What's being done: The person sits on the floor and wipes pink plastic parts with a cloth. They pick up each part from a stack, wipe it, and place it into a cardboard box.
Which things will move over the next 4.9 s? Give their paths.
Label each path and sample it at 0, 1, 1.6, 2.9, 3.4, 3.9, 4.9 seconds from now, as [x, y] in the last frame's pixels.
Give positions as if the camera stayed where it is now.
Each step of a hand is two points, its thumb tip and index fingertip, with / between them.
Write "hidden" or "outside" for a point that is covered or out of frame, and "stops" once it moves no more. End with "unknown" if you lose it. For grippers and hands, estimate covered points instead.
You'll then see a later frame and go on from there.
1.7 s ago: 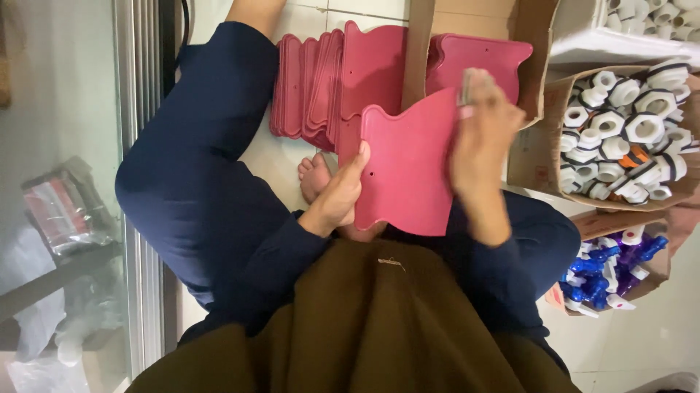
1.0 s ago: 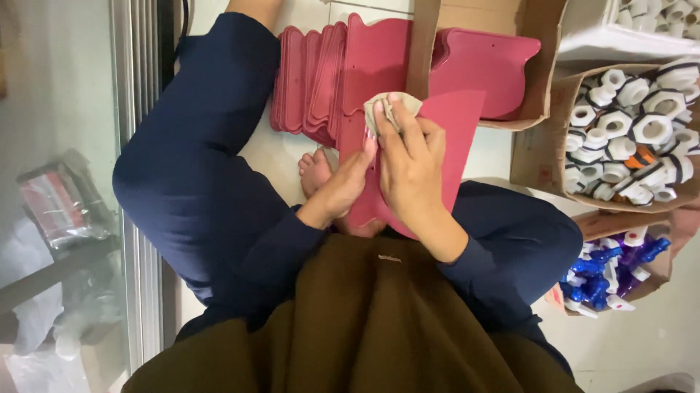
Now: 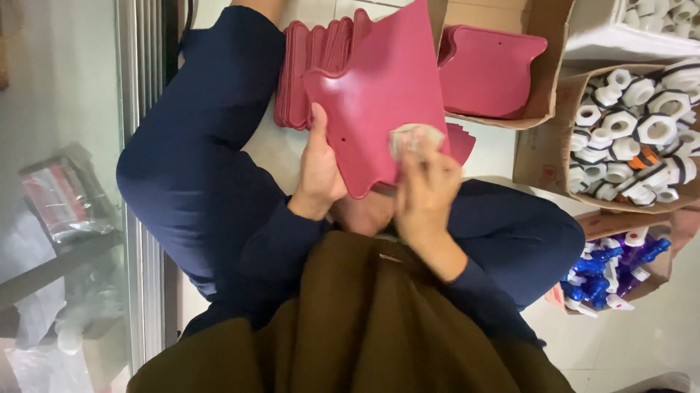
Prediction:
beige wiping cloth: [416, 140] [495, 208] [413, 122] [398, 108] [432, 124] [369, 162] [467, 179]
pink plastic scraper plate: [381, 107] [434, 148] [416, 140] [422, 156] [399, 121] [386, 93] [441, 99]
left hand: [319, 94]/[363, 89] [365, 139]/[351, 102] [358, 133]/[370, 124] [367, 133]/[382, 127] [346, 119]/[326, 139] [328, 104]/[344, 131] [425, 160]/[446, 115]
right hand: [405, 163]/[403, 147] [485, 179]/[475, 154] [410, 147]/[404, 131] [395, 128]/[384, 111] [423, 150]/[417, 131] [368, 175]/[356, 167] [479, 134]/[472, 151]

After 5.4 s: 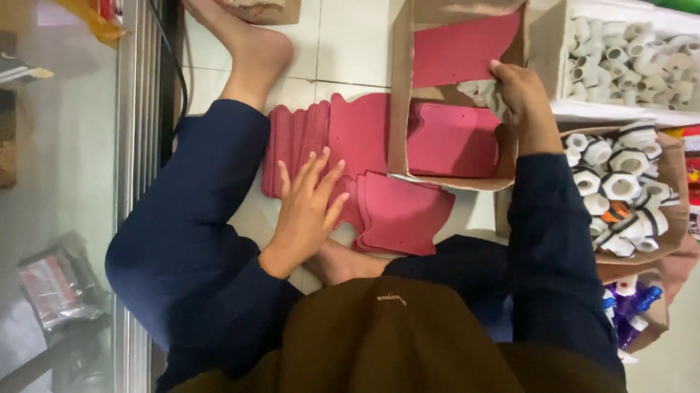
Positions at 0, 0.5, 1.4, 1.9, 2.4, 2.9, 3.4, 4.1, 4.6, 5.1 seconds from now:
beige wiping cloth: [483, 96] [464, 108] [422, 133] [379, 241] [426, 232] [357, 205] [363, 192] [370, 203] [357, 200] [509, 156]
pink plastic scraper plate: [465, 50] [449, 69] [447, 77] stops
pink plastic scraper plate: [402, 214] [402, 214] [402, 214] [404, 209] [384, 208] [380, 211] [388, 212] [380, 208] [375, 221] [371, 224]
left hand: [344, 196]/[344, 163] [343, 195]/[344, 165] [323, 180]/[315, 156] [338, 188]/[334, 167] [390, 290]/[377, 189] [333, 188]/[371, 191] [342, 208]/[315, 210] [323, 203]/[346, 200] [340, 203]/[352, 191] [335, 202]/[344, 194]
right hand: [492, 62]/[487, 79] [465, 80]/[469, 77] [420, 115]/[426, 114] [373, 247]/[386, 208] [404, 227]/[413, 217] [375, 212]/[383, 189] [365, 190]/[361, 165] [398, 211]/[404, 194] [357, 216]/[343, 201] [510, 166]/[505, 150]

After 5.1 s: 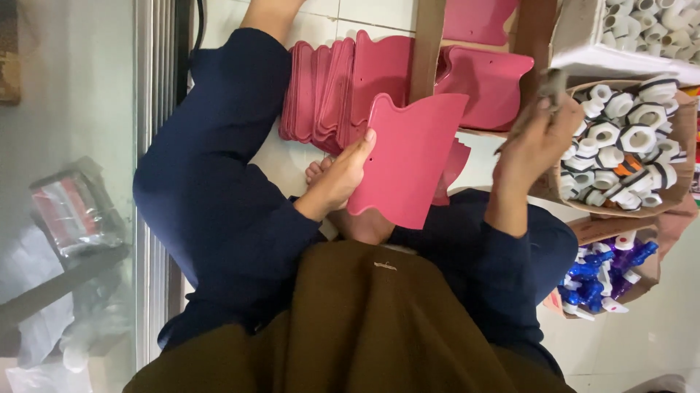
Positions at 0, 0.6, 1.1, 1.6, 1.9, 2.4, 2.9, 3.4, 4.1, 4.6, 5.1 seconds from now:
beige wiping cloth: [550, 92] [407, 104] [441, 115] [422, 133] [365, 168] [474, 169] [493, 220] [425, 153] [430, 125] [488, 119] [417, 125]
pink plastic scraper plate: [405, 159] [416, 170] [405, 140] [397, 116] [386, 111] [372, 101] [440, 159] [412, 140] [412, 160] stops
left hand: [371, 132]/[371, 135] [366, 149]/[333, 148] [363, 115]/[397, 119] [349, 99]/[387, 100] [329, 107]/[362, 104] [343, 111]/[333, 104] [374, 142]/[368, 100] [364, 130]/[363, 138] [367, 150]/[380, 172] [365, 148]/[382, 168] [375, 155]/[341, 162]
right hand: [550, 101]/[545, 86] [415, 115]/[402, 88] [441, 125]/[433, 106] [425, 152]/[418, 127] [359, 169]/[373, 206] [481, 169]/[479, 170] [473, 175]/[469, 169] [416, 169]/[426, 154] [417, 151]/[420, 121] [490, 138]/[500, 111] [416, 148]/[410, 119]

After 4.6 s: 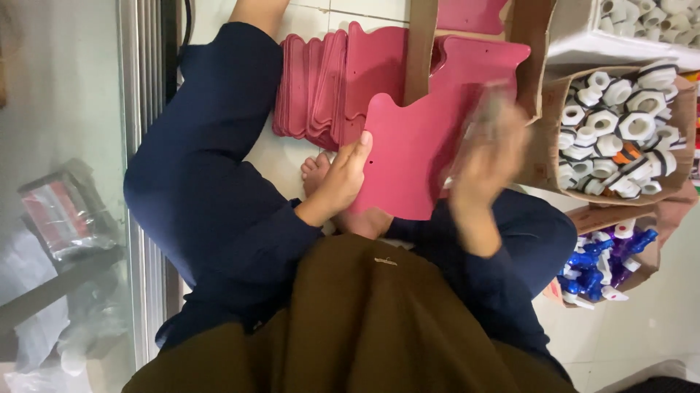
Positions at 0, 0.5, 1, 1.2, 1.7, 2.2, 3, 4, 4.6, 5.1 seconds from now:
beige wiping cloth: [487, 109] [414, 118] [390, 122] [390, 123] [413, 143] [374, 148] [433, 149] [393, 223] [484, 147] [492, 43]
pink plastic scraper plate: [410, 156] [409, 156] [414, 157] [416, 159] [405, 133] [404, 122] [377, 99] [360, 88] [503, 60] outside
left hand: [362, 142]/[379, 162] [372, 149]/[339, 157] [374, 153]/[382, 122] [376, 145]/[372, 121] [353, 120]/[346, 138] [367, 108]/[373, 135] [309, 93]/[345, 89] [337, 109]/[328, 95] [396, 147]/[400, 103] [374, 139]/[380, 101]
right hand: [488, 128]/[498, 101] [413, 141]/[406, 112] [393, 141]/[382, 115] [390, 149]/[383, 121] [413, 161]/[405, 137] [373, 172]/[363, 150] [435, 162]/[425, 142] [381, 236]/[379, 216] [520, 115]/[507, 123] outside/[500, 24]

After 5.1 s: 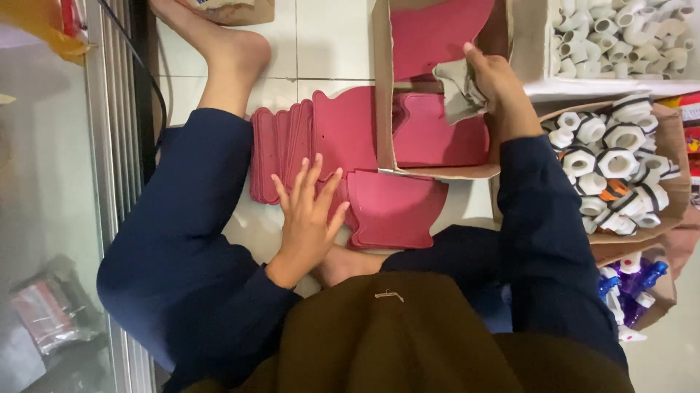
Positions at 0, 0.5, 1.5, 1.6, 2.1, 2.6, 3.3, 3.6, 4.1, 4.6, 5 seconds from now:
beige wiping cloth: [459, 90] hidden hidden hidden hidden hidden [411, 177] [372, 235] [378, 232] [378, 234] [425, 233]
pink plastic scraper plate: [440, 35] [433, 51] [427, 48] [427, 49] [427, 49] [428, 47] [431, 72] stops
pink plastic scraper plate: [396, 207] [396, 207] [396, 207] [396, 207] [396, 207] [396, 207] [396, 207] [396, 207] [397, 202] [394, 207] [378, 219]
left hand: [343, 203]/[342, 170] [345, 204]/[343, 173] [338, 198]/[336, 167] [337, 197]/[335, 167] [336, 198]/[334, 167] [337, 198]/[334, 167] [333, 196]/[332, 191] [351, 219]/[345, 222] [349, 208]/[341, 207] [344, 205]/[336, 198] [385, 295]/[362, 193]
right hand: [466, 44]/[465, 70] [442, 69]/[461, 58] [433, 80]/[443, 68] [431, 79]/[441, 71] [431, 86]/[447, 73] [432, 82]/[445, 69] [402, 183]/[413, 171] [365, 248]/[382, 211] [381, 245]/[383, 226] [385, 249]/[387, 240] [405, 227]/[418, 229]

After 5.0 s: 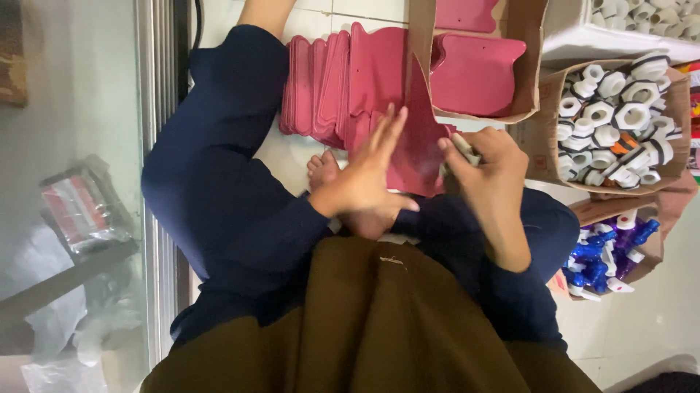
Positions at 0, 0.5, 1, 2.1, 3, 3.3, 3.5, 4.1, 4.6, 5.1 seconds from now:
beige wiping cloth: [459, 153] [387, 118] [410, 102] [465, 115] [416, 102] [390, 113] [450, 85] [394, 95] [459, 83] [515, 81]
pink plastic scraper plate: [416, 136] [406, 134] [409, 130] [406, 140] [402, 127] [408, 131] [406, 145] [419, 136] [414, 151] [415, 139]
left hand: [414, 214]/[404, 108] [366, 118]/[392, 113] [390, 112]/[392, 118] [369, 128]/[373, 128] [364, 119]/[362, 126] [359, 143]/[335, 145] [381, 129]/[346, 139] [374, 138]/[356, 132] [375, 147]/[395, 147] [364, 131]/[361, 139]
right hand: [440, 147]/[452, 150] [376, 139]/[369, 123] [409, 123]/[400, 101] [488, 106]/[490, 81] [409, 133]/[412, 100] [394, 141]/[383, 109] [457, 112]/[450, 79] [392, 124]/[381, 92] [456, 109]/[457, 72] [509, 105]/[517, 72]

